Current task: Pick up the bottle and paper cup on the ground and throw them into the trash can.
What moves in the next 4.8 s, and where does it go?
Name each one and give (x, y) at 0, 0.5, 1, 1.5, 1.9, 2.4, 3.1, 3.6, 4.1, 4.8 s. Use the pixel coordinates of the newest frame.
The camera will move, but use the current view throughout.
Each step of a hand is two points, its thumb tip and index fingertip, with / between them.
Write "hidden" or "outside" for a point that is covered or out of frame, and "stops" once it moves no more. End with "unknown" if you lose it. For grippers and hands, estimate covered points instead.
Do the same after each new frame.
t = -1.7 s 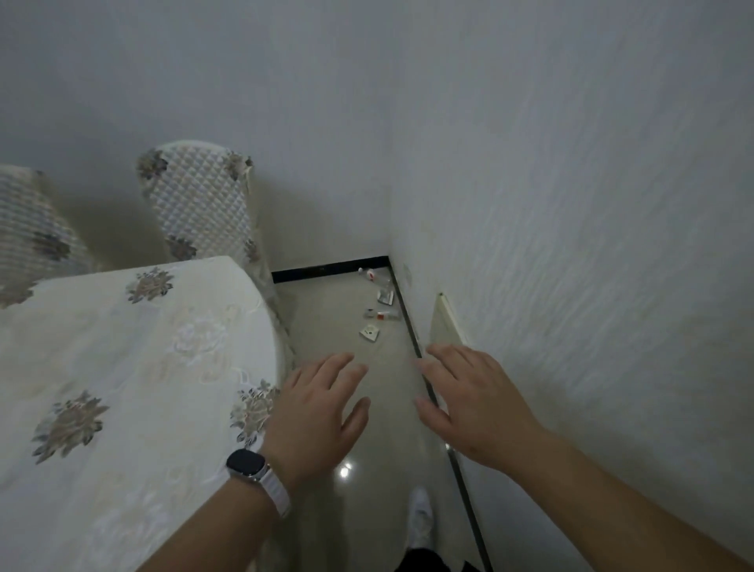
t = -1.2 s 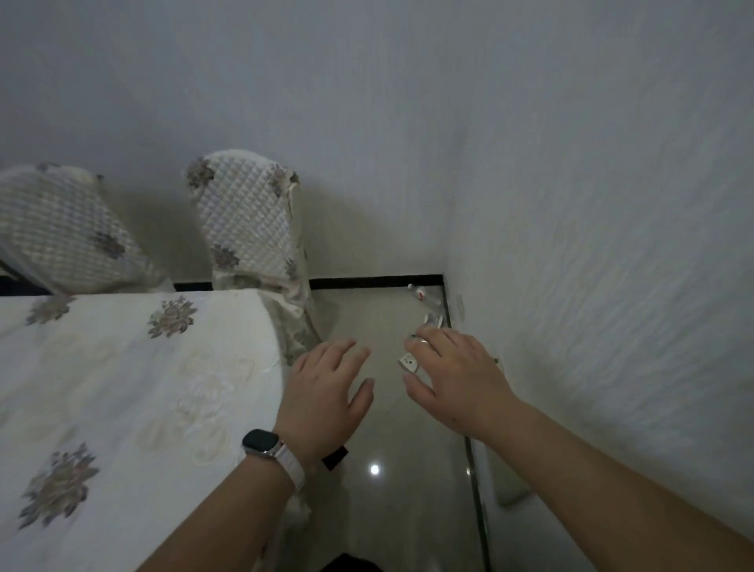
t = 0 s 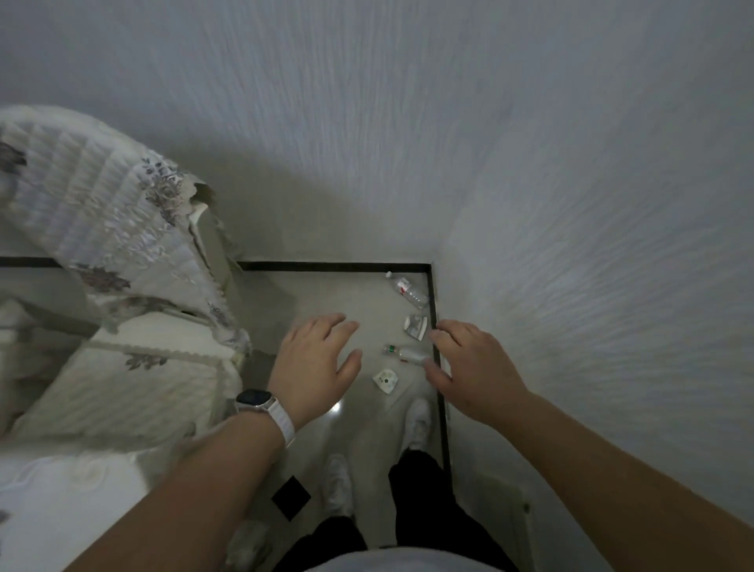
clear plastic bottle with red and green label: (409, 354) (409, 354) (409, 354) (406, 355) (406, 357) (402, 359) (383, 304) (362, 234) (268, 185) (156, 159)
flattened white paper cup with colorful flowers: (385, 380) (385, 380) (385, 380) (385, 380) (390, 387) (383, 377) (341, 320) (302, 252) (176, 209) (90, 204)
left hand: (356, 352)/(352, 330) (371, 335)/(364, 323) (378, 360)/(372, 356) (385, 374)/(377, 369) (385, 380)/(382, 371) (377, 375)/(373, 375) (334, 313)/(334, 314) (284, 248)/(286, 258) (150, 210)/(160, 221) (53, 222)/(71, 223)
right hand: (430, 360)/(432, 341) (429, 322)/(431, 318) (407, 345)/(413, 336) (401, 357)/(408, 347) (403, 363)/(408, 347) (391, 360)/(402, 350) (373, 302)/(390, 290) (342, 231)/(358, 221) (228, 181)/(250, 154) (150, 155)/(133, 108)

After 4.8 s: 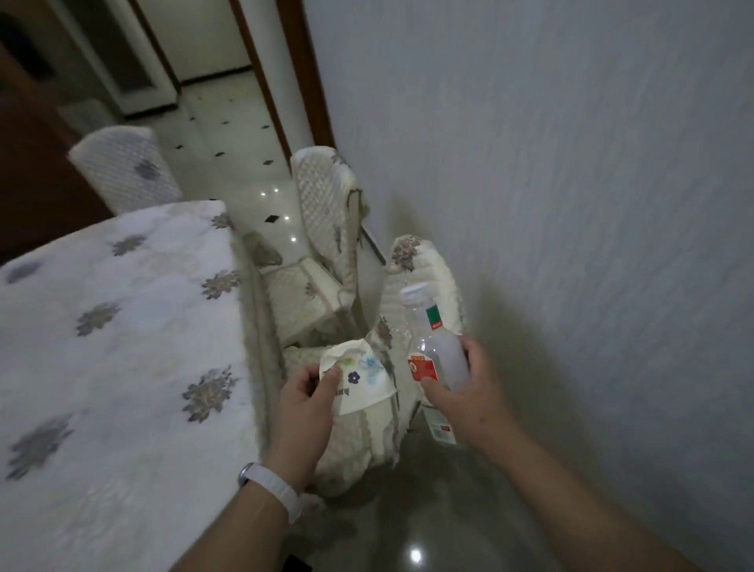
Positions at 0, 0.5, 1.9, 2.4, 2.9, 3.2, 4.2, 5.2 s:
clear plastic bottle with red and green label: (437, 360) (166, 431) outside hidden hidden hidden outside outside
flattened white paper cup with colorful flowers: (357, 376) (0, 518) hidden hidden hidden hidden hidden outside
left hand: (335, 368)/(341, 375) (4, 505)/(25, 511) outside unknown
right hand: (417, 378)/(445, 341) (137, 465)/(156, 410) outside unknown

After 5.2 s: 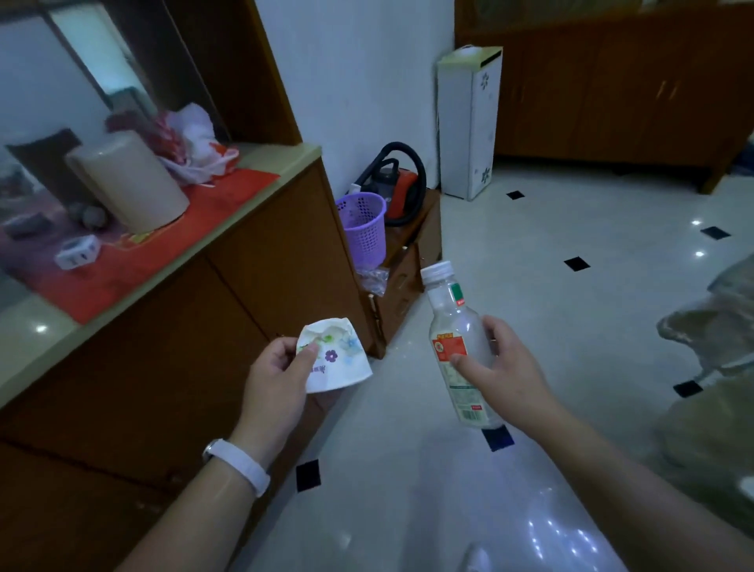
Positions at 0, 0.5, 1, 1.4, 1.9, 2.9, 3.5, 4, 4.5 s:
clear plastic bottle with red and green label: (461, 346) (500, 236) (504, 164) (543, 152) (628, 98) (741, 56) outside outside outside
flattened white paper cup with colorful flowers: (333, 355) (412, 244) (436, 171) (480, 155) (570, 101) (689, 58) outside outside outside
left hand: (313, 340)/(318, 342) (400, 235)/(403, 238) (427, 163)/(428, 165) (473, 148)/(474, 151) (563, 95)/(562, 98) (683, 53)/(682, 57) outside outside outside
right hand: (451, 355)/(463, 335) (492, 241)/(507, 225) (497, 173)/(512, 156) (536, 157)/(548, 146) (621, 103)/(636, 90) (732, 57)/(745, 55) outside outside outside

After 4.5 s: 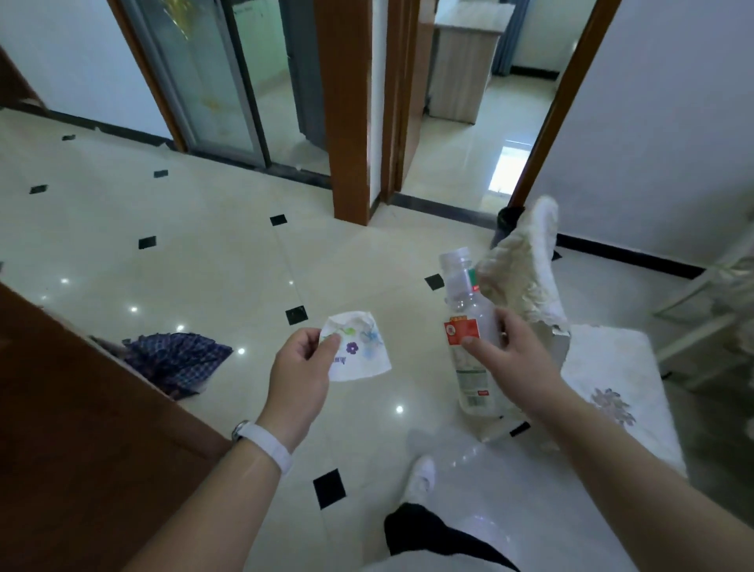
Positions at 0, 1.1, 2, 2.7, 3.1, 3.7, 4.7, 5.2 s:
clear plastic bottle with red and green label: (470, 333) (482, 162) (518, 116) (562, 106) (569, 105) (558, 163) (533, 200) hidden
flattened white paper cup with colorful flowers: (356, 347) (414, 163) (462, 112) (522, 105) (533, 111) (540, 159) hidden hidden
left hand: (335, 337)/(337, 346) (405, 154)/(406, 160) (458, 103)/(458, 107) (519, 101)/(519, 104) (533, 106)/(530, 109) (540, 155)/(537, 157) (529, 196)/(530, 198) (557, 144)/(564, 146)
right hand: (463, 339)/(473, 315) (476, 157)/(483, 157) (516, 108)/(523, 111) (560, 100)/(570, 103) (565, 101)/(578, 105) (556, 157)/(562, 165) (536, 204)/(544, 210) (563, 146)/(572, 153)

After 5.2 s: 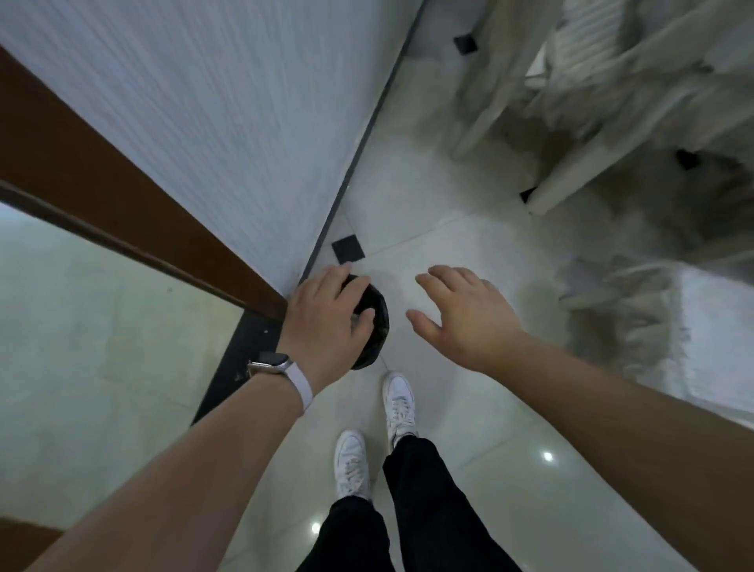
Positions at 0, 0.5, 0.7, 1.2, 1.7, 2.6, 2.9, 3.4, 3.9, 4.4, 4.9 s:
left hand: (366, 310)/(362, 279) outside outside unknown
right hand: (413, 312)/(424, 282) outside outside unknown

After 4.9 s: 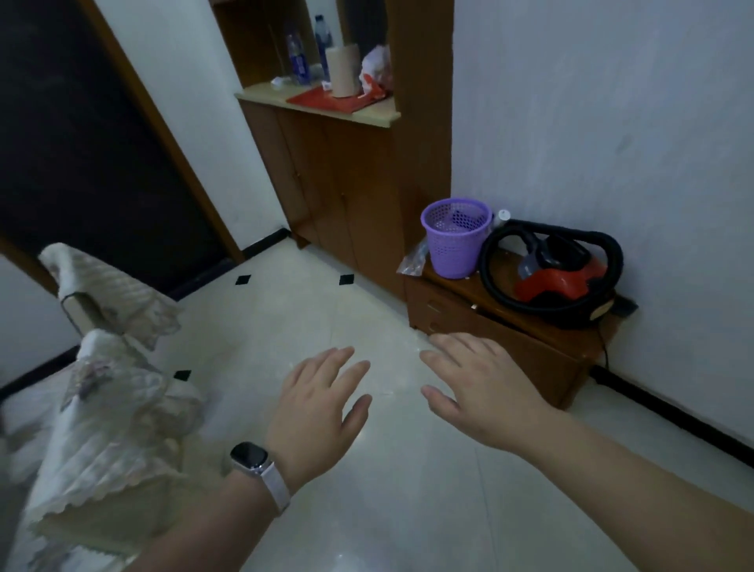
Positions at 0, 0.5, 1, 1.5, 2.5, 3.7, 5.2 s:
left hand: (363, 397)/(360, 370) (322, 274)/(322, 262) (289, 208)/(290, 200) (265, 168)/(261, 166) (168, 155)/(165, 155) (66, 166)/(56, 169) outside
right hand: (430, 390)/(430, 362) (357, 269)/(360, 254) (315, 198)/(319, 191) (291, 162)/(291, 161) (185, 140)/(185, 141) (75, 153)/(71, 160) outside

